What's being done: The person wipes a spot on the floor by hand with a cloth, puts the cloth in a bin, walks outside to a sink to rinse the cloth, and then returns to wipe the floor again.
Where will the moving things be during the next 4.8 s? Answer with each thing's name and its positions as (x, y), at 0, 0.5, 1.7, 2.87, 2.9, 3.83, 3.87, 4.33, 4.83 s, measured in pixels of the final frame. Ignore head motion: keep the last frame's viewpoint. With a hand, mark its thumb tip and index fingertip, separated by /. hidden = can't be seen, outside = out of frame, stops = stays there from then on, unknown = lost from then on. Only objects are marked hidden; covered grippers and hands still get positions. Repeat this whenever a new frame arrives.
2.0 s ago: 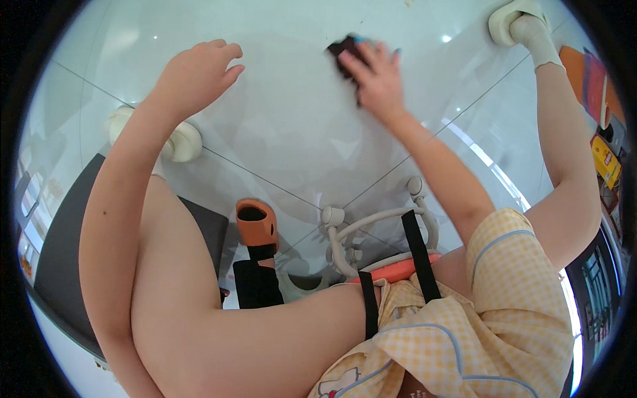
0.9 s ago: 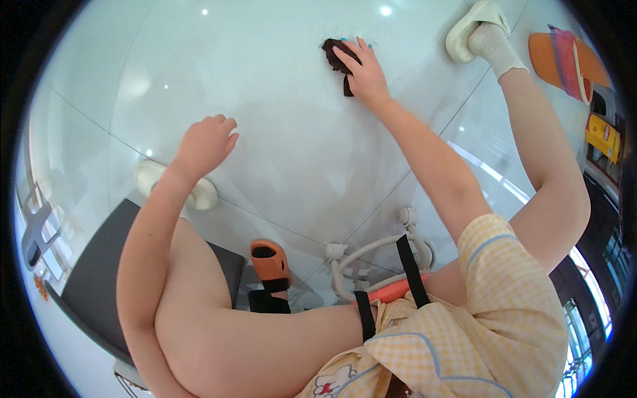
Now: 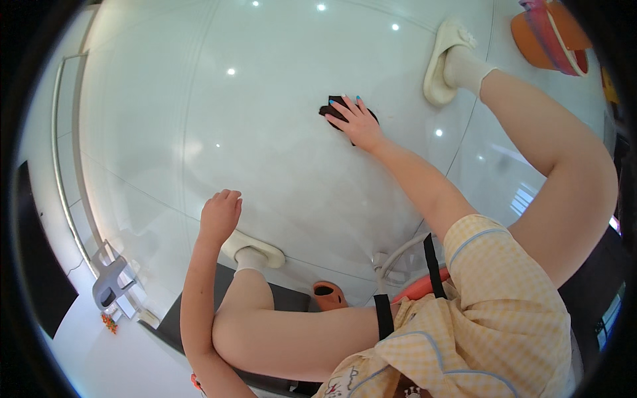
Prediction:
dark brown cloth: (343, 114) (360, 150) (389, 142) (382, 47) (352, 51) (424, 38) (399, 35) (395, 28) (396, 111)
left hand: (237, 201)/(237, 197) (316, 218)/(321, 194) (322, 143)/(323, 137) (299, 141)/(298, 135) (299, 140)/(298, 134) (296, 145)/(294, 146) (296, 146)/(294, 147) (296, 146)/(294, 146) (298, 139)/(296, 140)
right hand: (342, 125)/(328, 115) (362, 159)/(339, 152) (388, 159)/(379, 144) (379, 56)/(380, 40) (352, 56)/(352, 43) (418, 44)/(418, 30) (394, 37)/(393, 27) (393, 33)/(390, 22) (396, 116)/(392, 109)

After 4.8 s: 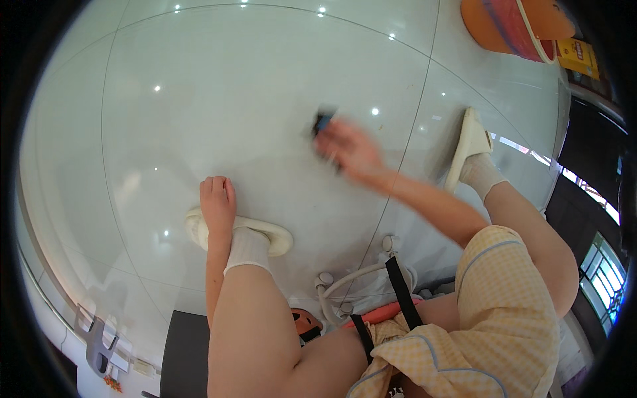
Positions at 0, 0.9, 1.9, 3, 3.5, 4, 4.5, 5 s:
dark brown cloth: (325, 133) (362, 153) (330, 202) (262, 192) (402, 78) (224, 153) (398, 51) (359, 225)
left hand: (224, 182)/(223, 183) (231, 179)/(229, 180) (232, 177)/(232, 177) (221, 175)/(218, 172) (230, 175)/(227, 166) (222, 176)/(220, 179) (221, 179)/(221, 186) (234, 177)/(233, 183)
right hand: (327, 141)/(321, 130) (364, 173)/(356, 158) (342, 216)/(334, 203) (258, 208)/(248, 201) (396, 87)/(393, 67) (213, 169)/(201, 158) (392, 58)/(388, 42) (364, 240)/(353, 238)

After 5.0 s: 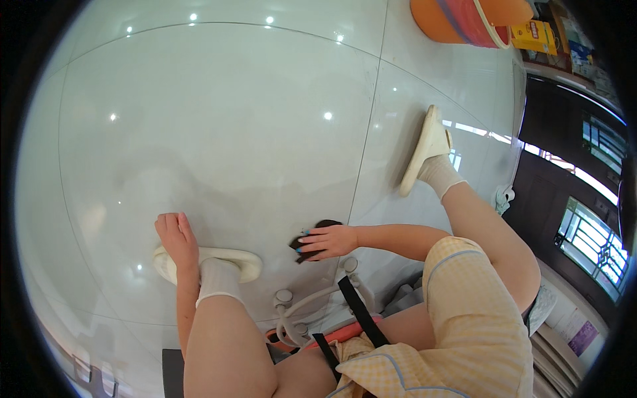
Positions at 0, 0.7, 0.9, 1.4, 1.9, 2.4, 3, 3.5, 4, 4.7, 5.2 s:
dark brown cloth: (313, 241) (347, 102) (372, 113) (315, 142) (305, 211) (340, 86) (333, 166) (358, 75) (301, 72) (394, 121) (384, 50)
left hand: (178, 214)/(179, 220) (163, 206)/(161, 212) (94, 117)/(85, 125) (487, 149)/(481, 120) (424, 145)/(416, 120) (435, 169)/(436, 157) (469, 159)/(461, 137) (481, 177)/(471, 148) (472, 145)/(464, 125) (493, 165)/(490, 153) (493, 171)/(486, 155)
right hand: (320, 255)/(308, 255) (353, 109)/(337, 95) (373, 121)/(370, 101) (307, 151)/(291, 145) (302, 233)/(288, 233) (334, 99)/(324, 82) (333, 184)/(318, 184) (350, 88)/(342, 68) (293, 81)/(286, 65) (384, 118)/(407, 112) (380, 56)/(396, 43)

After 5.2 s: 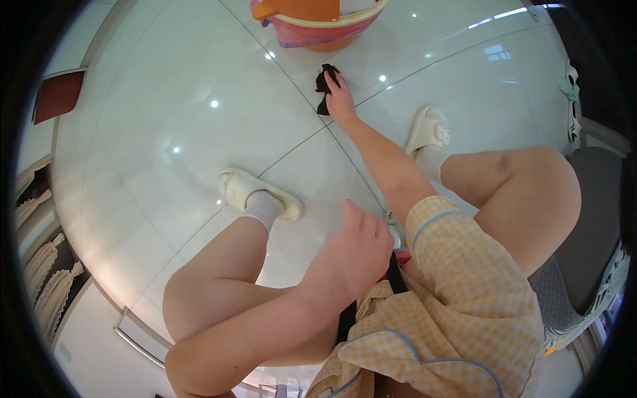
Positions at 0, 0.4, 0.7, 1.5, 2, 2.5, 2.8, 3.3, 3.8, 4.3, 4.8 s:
dark brown cloth: (327, 88) (399, 140) (387, 114) (385, 60) outside outside outside outside outside outside hidden
left hand: (361, 250)/(364, 232) (348, 244)/(355, 226) (353, 259)/(355, 244) (293, 68)/(290, 55) outside outside outside (294, 8)/(280, 10) (288, 121)/(289, 109) (398, 106)/(407, 91) unknown
right hand: (330, 94)/(328, 73) (392, 140)/(409, 128) (378, 110)/(392, 97) (378, 44)/(347, 32) outside outside unknown

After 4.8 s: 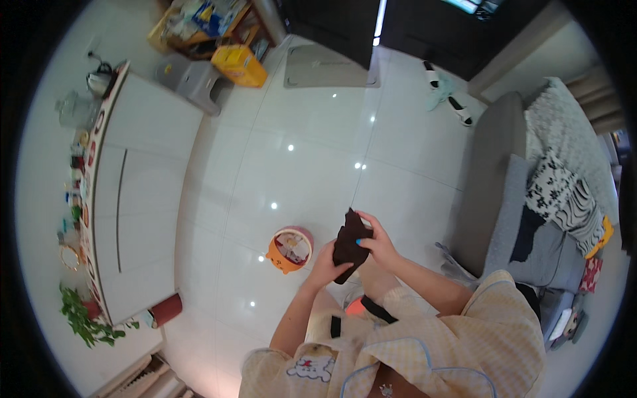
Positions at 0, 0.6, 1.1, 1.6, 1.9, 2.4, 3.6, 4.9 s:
dark brown cloth: (350, 245) (407, 107) (419, 18) outside outside outside outside outside
dark door leaf with glass panel: (328, 25) (328, 25) outside outside outside outside (222, 20) outside
left hand: (347, 262)/(338, 236) (397, 111)/(396, 102) (384, 4)/(376, 0) outside outside outside (319, 37)/(311, 48) outside
right hand: (359, 240)/(357, 212) (409, 99)/(407, 93) (408, 1)/outside outside outside outside outside outside

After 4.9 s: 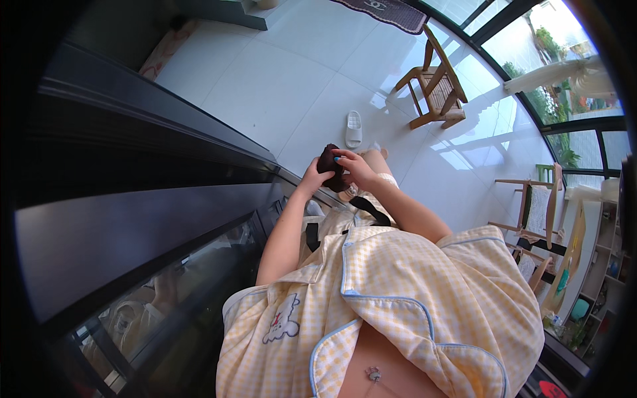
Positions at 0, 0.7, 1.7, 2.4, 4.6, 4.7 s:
dark brown cloth: (332, 167) (365, 76) (356, 90) (322, 175) outside outside
left hand: (333, 172)/(328, 158) (363, 78)/(353, 73) (361, 91)/(346, 95) (322, 175)/(318, 182) outside outside
right hand: (339, 158)/(333, 150) (398, 59)/(391, 59) (368, 69)/(374, 77) (298, 98)/(305, 103) unknown

